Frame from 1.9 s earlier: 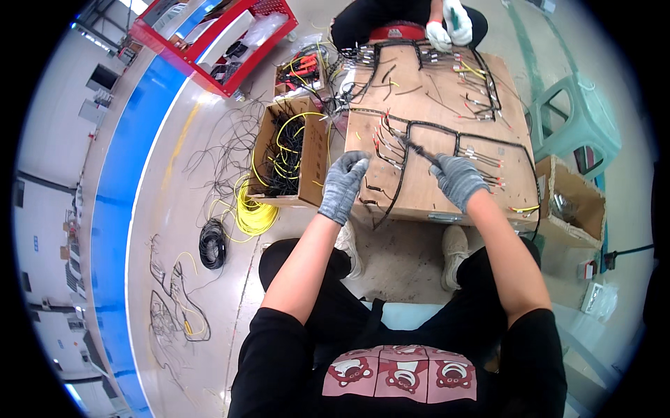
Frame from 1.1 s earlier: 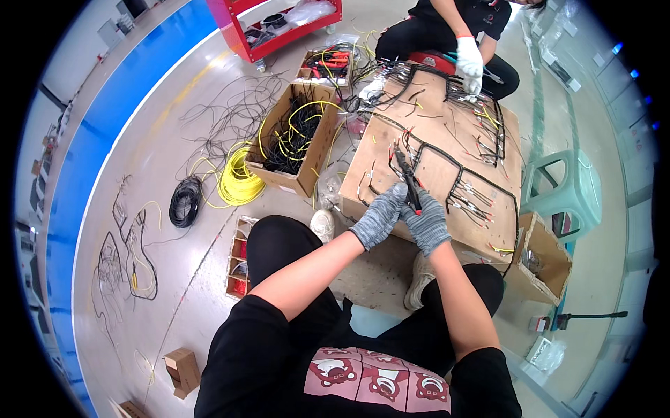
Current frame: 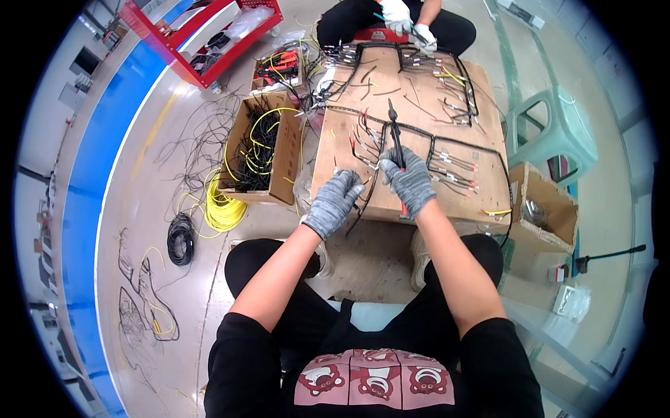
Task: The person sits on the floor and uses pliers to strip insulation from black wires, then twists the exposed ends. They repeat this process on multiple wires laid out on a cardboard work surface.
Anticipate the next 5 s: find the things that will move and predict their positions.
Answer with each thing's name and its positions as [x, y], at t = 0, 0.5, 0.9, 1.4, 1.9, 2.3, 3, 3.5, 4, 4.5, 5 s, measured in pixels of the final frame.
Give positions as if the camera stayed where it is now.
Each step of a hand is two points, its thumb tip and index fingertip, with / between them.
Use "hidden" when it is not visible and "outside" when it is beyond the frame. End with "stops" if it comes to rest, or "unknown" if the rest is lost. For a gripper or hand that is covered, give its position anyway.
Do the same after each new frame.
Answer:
black crimping pliers with red handles: [397, 141] [399, 138] [393, 138] [390, 139] [387, 143] [395, 135] [390, 148] [401, 163] [421, 153] [406, 158] [405, 150]
left hand: [358, 184]/[352, 181] [370, 181]/[365, 177] [369, 181]/[363, 180] [369, 181]/[363, 181] [371, 181]/[368, 178] [375, 181]/[374, 173] [376, 182]/[378, 164] [374, 177]/[374, 163] [369, 174]/[367, 160] [362, 174]/[362, 158] [357, 170]/[358, 155]
right hand: [383, 161]/[385, 161] [386, 162]/[388, 161] [382, 166]/[384, 161] [382, 167]/[383, 161] [378, 168]/[380, 162] [378, 163]/[387, 158] [375, 171]/[384, 164] [393, 173]/[398, 176] [421, 177]/[422, 154] [416, 175]/[420, 163] [415, 170]/[412, 153]

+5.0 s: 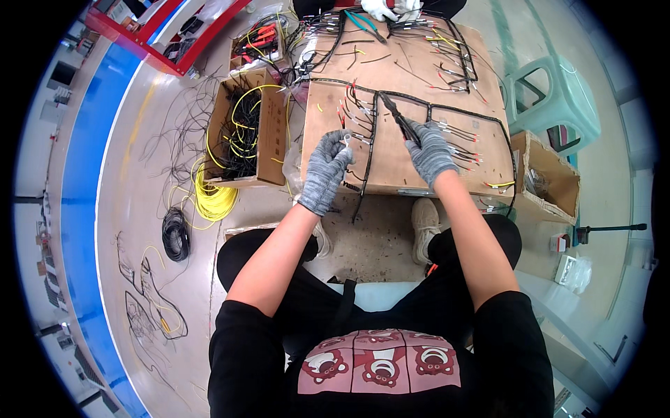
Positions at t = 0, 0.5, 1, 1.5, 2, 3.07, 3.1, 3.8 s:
black crimping pliers with red handles: [401, 121] [404, 127] [379, 163] [378, 166] [376, 165] [377, 169] [377, 168] [383, 165]
left hand: [350, 147]/[349, 131] [347, 152]/[345, 133] [349, 161]/[351, 140] [347, 167]/[352, 142] [345, 165]/[351, 140] [353, 162]/[361, 143] [355, 161]/[361, 143] [365, 160]/[370, 147]
right hand: [412, 142]/[409, 125] [402, 153]/[405, 141] [411, 186]/[404, 153] [413, 189]/[402, 151] [412, 182]/[405, 156] [405, 185]/[400, 165] [406, 184]/[400, 162] [411, 171]/[400, 148]

